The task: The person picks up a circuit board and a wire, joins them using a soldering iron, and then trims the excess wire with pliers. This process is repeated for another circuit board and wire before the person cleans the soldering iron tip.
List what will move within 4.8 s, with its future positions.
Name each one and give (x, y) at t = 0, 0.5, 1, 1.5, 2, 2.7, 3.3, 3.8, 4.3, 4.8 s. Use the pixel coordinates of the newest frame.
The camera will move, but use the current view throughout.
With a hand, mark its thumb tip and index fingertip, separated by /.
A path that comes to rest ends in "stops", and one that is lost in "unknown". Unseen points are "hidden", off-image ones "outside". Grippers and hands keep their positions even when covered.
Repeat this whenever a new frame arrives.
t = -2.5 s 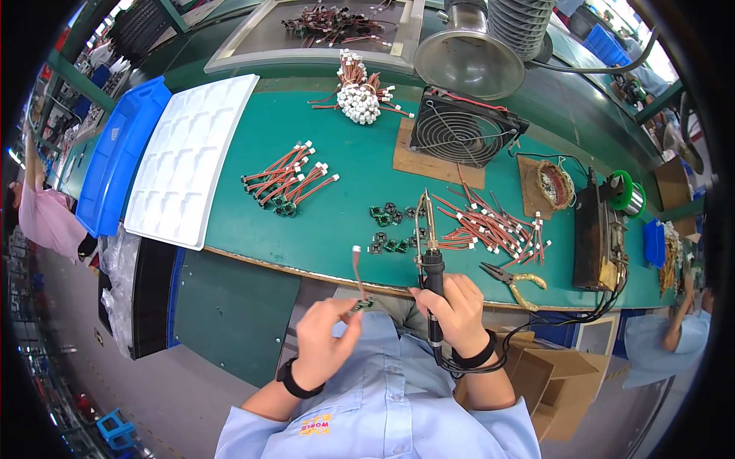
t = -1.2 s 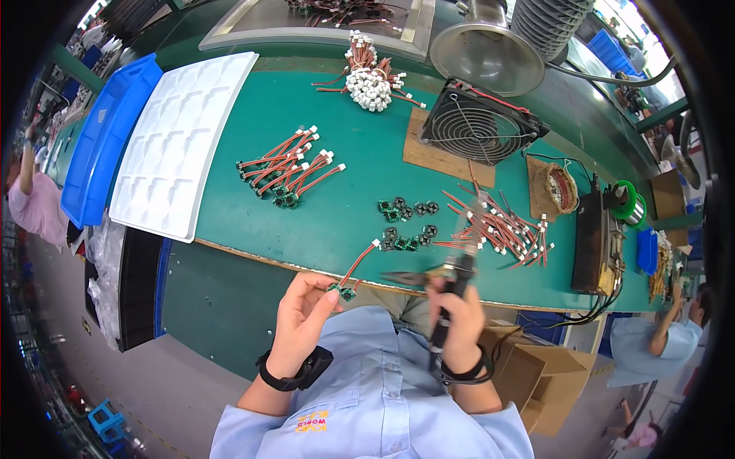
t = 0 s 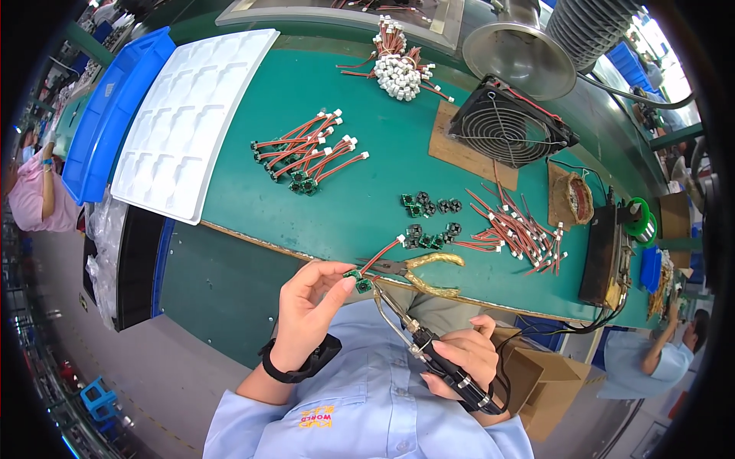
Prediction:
black soldering iron: (427, 347) (425, 343) (424, 344) (422, 343) (420, 342) (418, 344) (417, 346) (538, 323) (570, 280) (436, 279)
small green circuit board with red lead: (359, 280) (358, 279) (358, 280) (356, 281) (354, 281) (353, 281) (338, 279) (339, 271) (317, 237) (342, 192)
left hand: (348, 282)/(351, 267) (349, 281)/(350, 267) (348, 282)/(349, 267) (345, 283)/(348, 268) (345, 286)/(347, 268) (345, 286)/(343, 271) (328, 282)/(327, 267) (317, 277)/(315, 257) (293, 236)/(291, 222) (314, 200)/(314, 183)
right hand: (421, 374)/(431, 345) (420, 372)/(429, 342) (419, 373)/(429, 343) (418, 373)/(428, 343) (415, 374)/(426, 341) (413, 374)/(424, 344) (413, 377)/(424, 348) (515, 341)/(542, 317) (555, 272)/(575, 256) (424, 303)/(427, 294)

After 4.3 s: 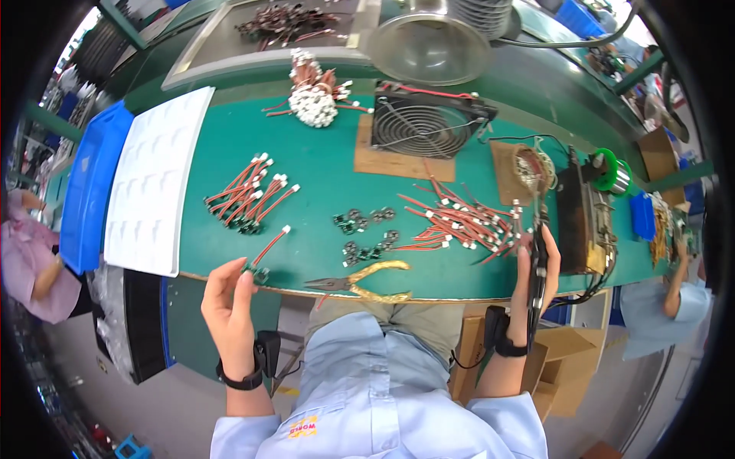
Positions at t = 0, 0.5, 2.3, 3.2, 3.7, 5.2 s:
black soldering iron: (537, 255) (387, 287) (466, 275) (425, 276) (432, 279) (411, 278)
small green circuit board with red lead: (257, 273) (274, 230) (275, 234) (270, 231) (298, 198) (335, 169)
red wire with white connector: (322, 301) (322, 301) hidden hidden hidden (380, 252)
left hand: (246, 275)/(243, 263) (260, 240)/(256, 225) (319, 83)/(301, 86) (277, 243)/(264, 224) (301, 214)/(292, 187) (334, 271)/(336, 270)
right hand: (520, 251)/(538, 229) (383, 312)/(378, 304) (432, 300)/(452, 296) (410, 301)/(416, 295) (413, 305)/(421, 302) (403, 313)/(413, 304)

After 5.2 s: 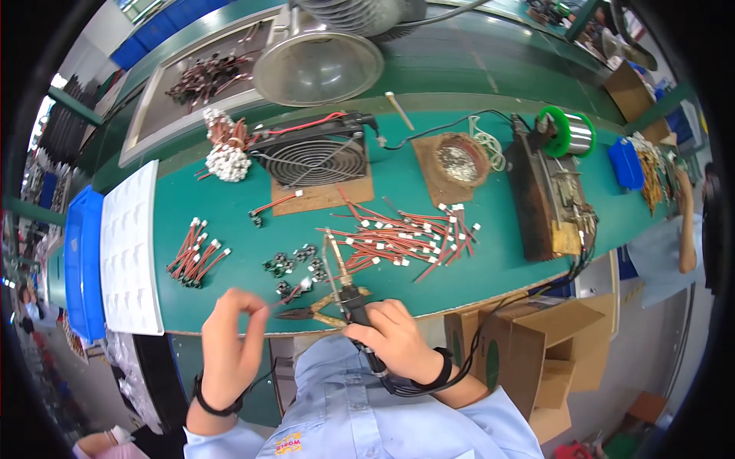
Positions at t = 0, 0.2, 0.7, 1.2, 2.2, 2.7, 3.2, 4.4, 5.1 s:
black soldering iron: (354, 304) (410, 308) (527, 264) (491, 240) (422, 256) (432, 258) (447, 272) (462, 282) (463, 288)
yellow-handled pliers: (317, 311) (351, 305) (490, 233) (490, 233) (468, 234) (493, 278) (480, 280) (483, 279) (512, 294)
red wire with white connector: (289, 296) (287, 332) (356, 330) (369, 281) (361, 279) stops
left hand: (263, 316)/(262, 316) (268, 343)/(265, 336) (328, 343)/(324, 336) (342, 296)/(336, 285) (416, 254)/(429, 260) (437, 263)/(438, 267) (462, 274)/(445, 268) (465, 294)/(470, 292) (457, 306)/(452, 289)
right hand: (355, 338)/(358, 330) (395, 343)/(396, 340) (498, 274)/(514, 271) (463, 262)/(494, 234) (483, 269)/(497, 257) (509, 291)/(516, 292) (499, 301)/(515, 304) (504, 293)/(514, 299) (534, 313)/(547, 319)

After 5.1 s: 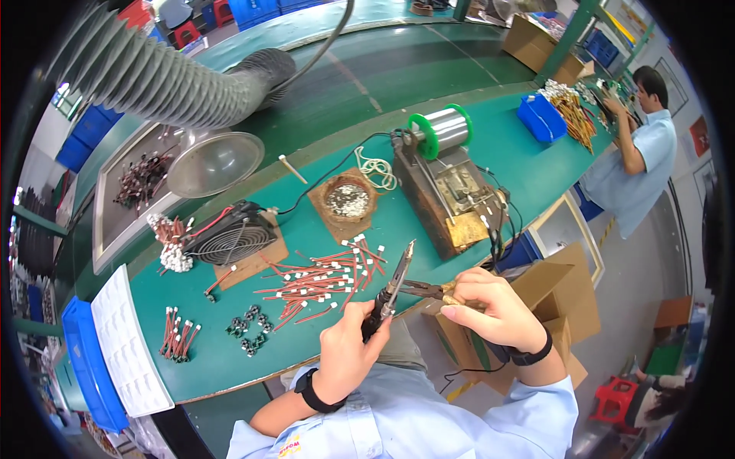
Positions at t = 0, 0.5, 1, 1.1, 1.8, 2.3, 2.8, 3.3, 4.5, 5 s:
black soldering iron: (381, 306) (352, 297) (361, 293) (359, 291) (369, 286) (358, 297) (351, 291) (345, 295) (334, 279) (342, 284)
yellow-handled pliers: (443, 293) (411, 271) (409, 272) (405, 269) (416, 269) (420, 269) (403, 269) (400, 265) (392, 260) (393, 263)
left hand: (382, 322)/(371, 310) (356, 319)/(355, 307) (359, 315)/(361, 301) (355, 313)/(363, 297) (363, 311)/(368, 288) (364, 307)/(353, 292) (343, 313)/(349, 300) (350, 306)/(338, 291) (333, 296)/(333, 287) (339, 299)/(339, 289)
right hand: (447, 311)/(467, 311) (415, 286)/(435, 292) (411, 283)/(432, 291) (411, 278)/(430, 287) (420, 283)/(436, 293) (426, 285)/(445, 288) (405, 281)/(421, 288) (404, 281)/(426, 286) (392, 268)/(410, 284) (390, 272)/(411, 284)

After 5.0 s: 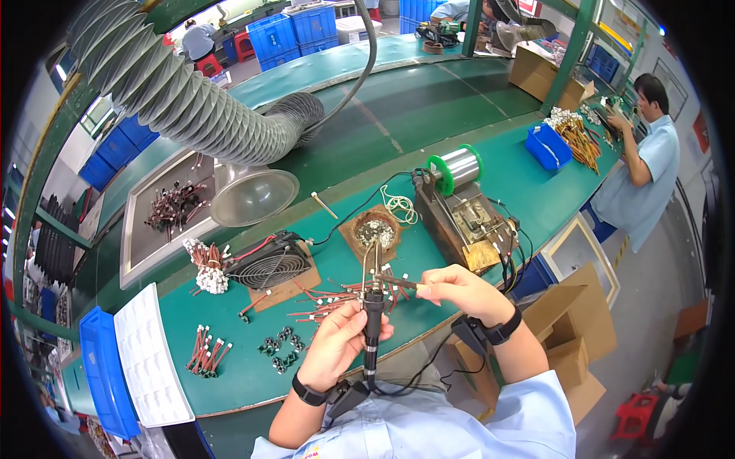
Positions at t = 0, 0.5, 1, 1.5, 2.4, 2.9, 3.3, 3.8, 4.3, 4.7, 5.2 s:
black soldering iron: (373, 305) (373, 308) (351, 317) (359, 318) (369, 322) (363, 322) (366, 321) (371, 321) stops
yellow-handled pliers: (418, 287) (422, 272) (399, 251) (405, 283) (453, 252) (526, 220) (511, 204) (505, 200) (515, 206) (524, 203) (499, 223)
left hand: (370, 318)/(370, 310) (369, 321)/(366, 314) (351, 331)/(346, 327) (357, 332)/(352, 327) (368, 335)/(362, 330) (362, 335)/(355, 329) (366, 334)/(357, 328) (369, 333)/(361, 326) unknown
right hand: (416, 294)/(434, 305) (423, 280)/(441, 295) (399, 257)/(412, 263) (409, 294)/(424, 302) (451, 261)/(462, 277) (527, 230)/(537, 237) (510, 213)/(517, 214) (509, 210)/(517, 211) (520, 216)/(529, 217) (528, 216)/(536, 217) (506, 229)/(515, 231)

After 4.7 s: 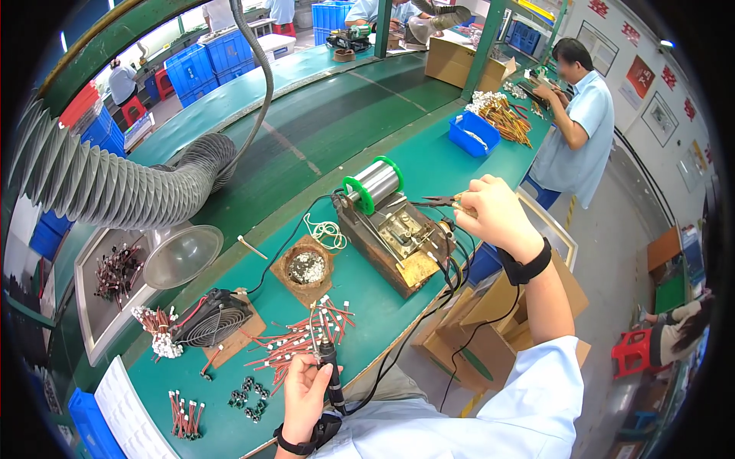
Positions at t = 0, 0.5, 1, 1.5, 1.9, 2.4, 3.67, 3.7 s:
yellow-handled pliers: (455, 202) (431, 231) (424, 237) (380, 296) (363, 307) (368, 303) (359, 320) (358, 321)
right hand: (462, 214)/(471, 213) (439, 235)/(450, 235) (432, 243)/(446, 244) (387, 311)/(403, 311) (367, 322)/(383, 321) (374, 318)/(393, 320) (374, 335)/(397, 332) (373, 336)/(396, 333)

